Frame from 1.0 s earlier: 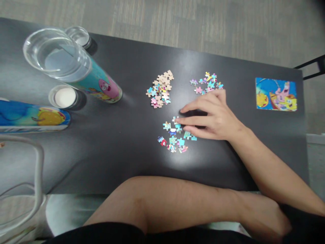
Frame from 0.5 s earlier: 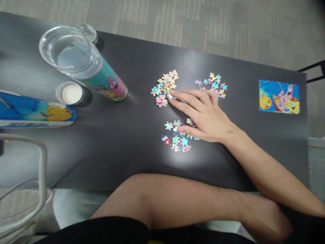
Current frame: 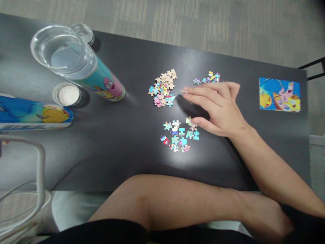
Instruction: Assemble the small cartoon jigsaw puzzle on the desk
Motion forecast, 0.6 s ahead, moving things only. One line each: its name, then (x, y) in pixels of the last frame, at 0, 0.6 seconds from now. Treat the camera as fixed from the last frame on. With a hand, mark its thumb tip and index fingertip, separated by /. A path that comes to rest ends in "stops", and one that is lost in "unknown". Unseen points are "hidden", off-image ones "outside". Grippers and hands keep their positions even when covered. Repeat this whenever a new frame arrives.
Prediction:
pale puzzle piece: (184, 91) (190, 105)
left hand: (273, 243)/outside (272, 238)/(273, 234)
right hand: (190, 122)/(180, 96) (198, 108)/(191, 106)

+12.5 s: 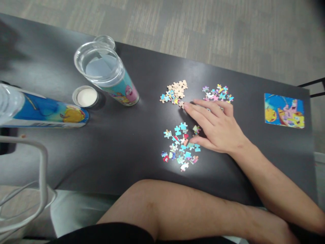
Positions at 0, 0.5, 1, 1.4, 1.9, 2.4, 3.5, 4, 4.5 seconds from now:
pink puzzle piece: (181, 104) (182, 106) (182, 108) (183, 104) (208, 99) hidden hidden hidden hidden
yellow puzzle piece: (175, 101) (175, 101) (175, 101) (175, 101) (175, 101) (175, 101) (205, 103) hidden hidden
light blue puzzle piece: hidden hidden hidden hidden hidden hidden (175, 99) (178, 114) hidden
left hand: (286, 222)/outside outside outside outside unknown
right hand: (186, 142)/(183, 102) (188, 137)/(180, 111) (182, 140)/(173, 117) (185, 135)/(184, 101) (201, 112)/(203, 106) (174, 129)/(169, 109) (207, 109)/(199, 101) (182, 135)/(176, 120) (172, 132)/(164, 106)

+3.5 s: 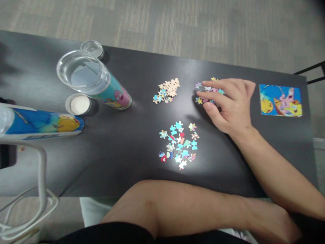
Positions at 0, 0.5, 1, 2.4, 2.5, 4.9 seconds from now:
light blue puzzle piece: (168, 99) (173, 113) hidden hidden hidden hidden
teal puzzle piece: hidden hidden hidden (161, 102) (161, 102) (168, 116)
left hand: outside (291, 238)/(269, 212) outside/(275, 224) outside/(269, 242) outside unknown
right hand: (200, 106)/(193, 98) (178, 134)/(172, 120) (167, 132)/(158, 107) (164, 136)/(156, 115) (165, 135)/(157, 112) (172, 133)/(166, 120)

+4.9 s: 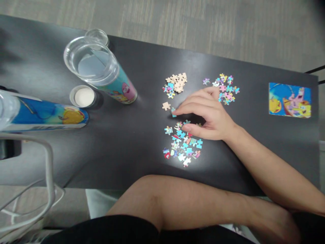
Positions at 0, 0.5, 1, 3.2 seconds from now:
right hand: (178, 129)/(171, 116) (170, 135)/(159, 113) (172, 137)/(162, 106) (179, 128)/(170, 113)

